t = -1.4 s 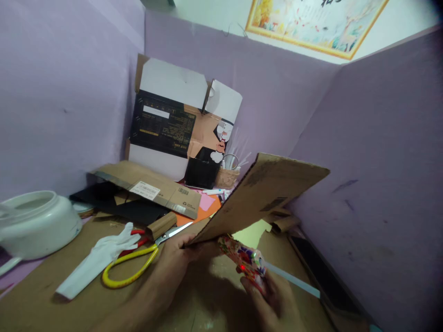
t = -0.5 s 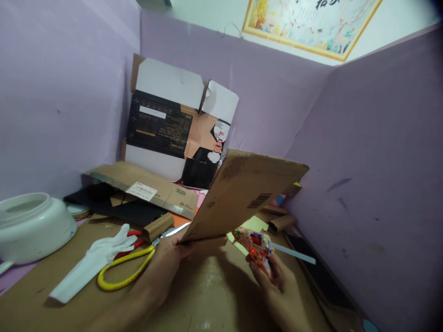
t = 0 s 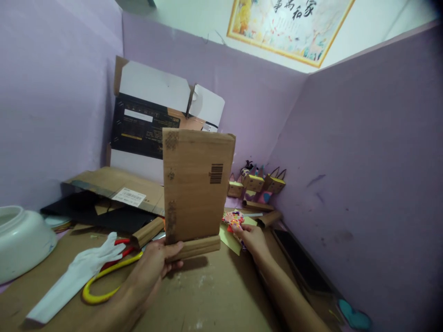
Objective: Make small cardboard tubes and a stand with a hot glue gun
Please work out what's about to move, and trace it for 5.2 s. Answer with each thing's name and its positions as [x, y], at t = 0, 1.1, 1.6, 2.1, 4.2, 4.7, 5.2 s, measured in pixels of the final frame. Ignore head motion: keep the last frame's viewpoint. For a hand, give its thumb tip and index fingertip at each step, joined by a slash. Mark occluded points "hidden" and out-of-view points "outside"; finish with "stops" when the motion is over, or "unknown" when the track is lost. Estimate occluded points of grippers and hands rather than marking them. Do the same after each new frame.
brown cardboard sheet with barcode: [196, 187] [192, 186] [150, 219] [187, 289] outside outside outside
left hand: [187, 242]/[188, 236] [196, 249]/[200, 241] unknown
right hand: [233, 224]/[238, 236] [220, 240]/[217, 242] [224, 239]/[222, 227] [212, 255]/[213, 230] [209, 268]/[201, 253] [209, 269]/[200, 254] [210, 265]/[203, 244]

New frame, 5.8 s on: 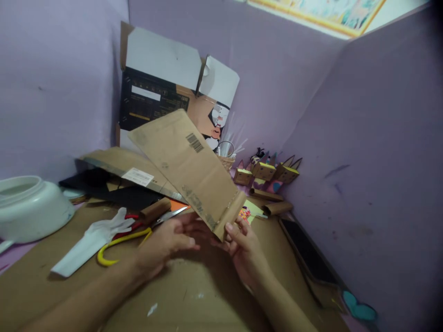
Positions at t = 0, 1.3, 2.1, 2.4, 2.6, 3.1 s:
brown cardboard sheet with barcode: [188, 169] [205, 171] [209, 165] [207, 166] [204, 161] [223, 177]
left hand: [203, 236]/[211, 222] [206, 240]/[201, 243] [206, 240]/[201, 244] [207, 236]/[202, 246] [211, 233]/[210, 242] [150, 220]/[149, 201]
right hand: [227, 224]/[227, 212] [228, 228]/[228, 217] [230, 228]/[228, 217] [230, 228]/[229, 219] [229, 229]/[228, 212] [249, 212]/[247, 206]

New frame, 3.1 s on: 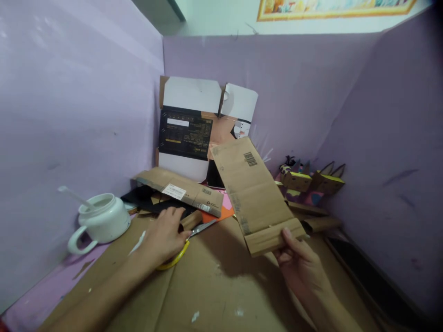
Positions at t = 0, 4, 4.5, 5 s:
brown cardboard sheet with barcode: [253, 191] [238, 174] [242, 178] [245, 183]
scissors with red and yellow handles: [186, 237] hidden [220, 249] [219, 252]
right hand: [284, 228]/[281, 221] [292, 233]/[292, 214] [293, 233]/[290, 214] [289, 232]/[287, 217]

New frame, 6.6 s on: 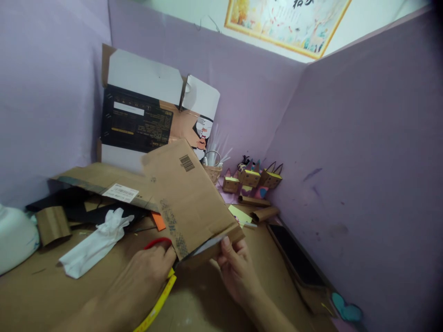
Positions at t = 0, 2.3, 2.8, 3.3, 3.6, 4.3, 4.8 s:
brown cardboard sheet with barcode: [187, 196] [165, 226] [168, 218] stops
rolled cardboard tube: hidden [205, 258] [247, 227] [220, 236] [206, 243] [196, 240] [196, 244]
right hand: [222, 238]/[219, 229] [208, 246]/[205, 232] [253, 215]/[253, 214] [235, 227]/[234, 219] [227, 239]/[227, 220] [219, 233]/[214, 243] [217, 237]/[212, 240]

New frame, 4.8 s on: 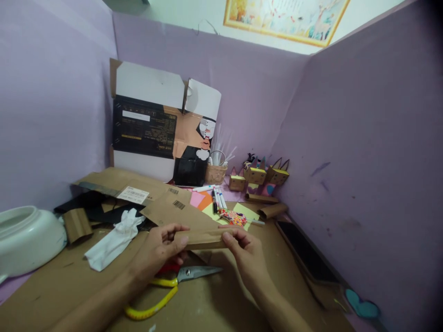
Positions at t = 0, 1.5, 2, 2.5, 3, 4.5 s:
brown cardboard sheet with barcode: [176, 212] [184, 220] [155, 200] [126, 181] stops
rolled cardboard tube: [204, 240] [234, 206] [230, 209] [222, 213] [223, 213] [203, 231]
scissors with red and yellow handles: [174, 276] [174, 276] [174, 276] [181, 279] [123, 240] [100, 236]
left hand: [191, 238]/[189, 231] [169, 221]/[164, 234] unknown
right hand: [223, 233]/[219, 236] [253, 213]/[252, 216] [248, 216]/[246, 217] [242, 218]/[237, 218] [241, 220]/[239, 220] [226, 230]/[223, 237]

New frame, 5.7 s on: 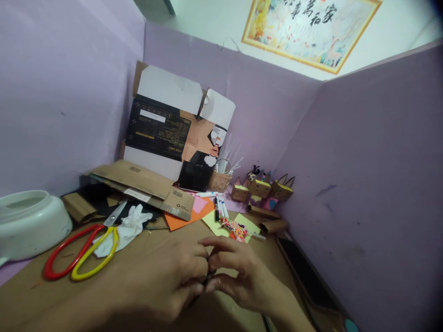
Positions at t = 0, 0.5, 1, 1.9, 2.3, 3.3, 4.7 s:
rolled cardboard tube: [208, 275] [204, 271] [204, 241] [210, 247] [208, 250] [192, 296] [205, 251]
right hand: [207, 288]/[205, 279] [208, 286]/[207, 288] [228, 238]/[234, 213] [208, 260]/[222, 226] [214, 264]/[225, 237] [207, 271]/[207, 266] [208, 261]/[207, 246]

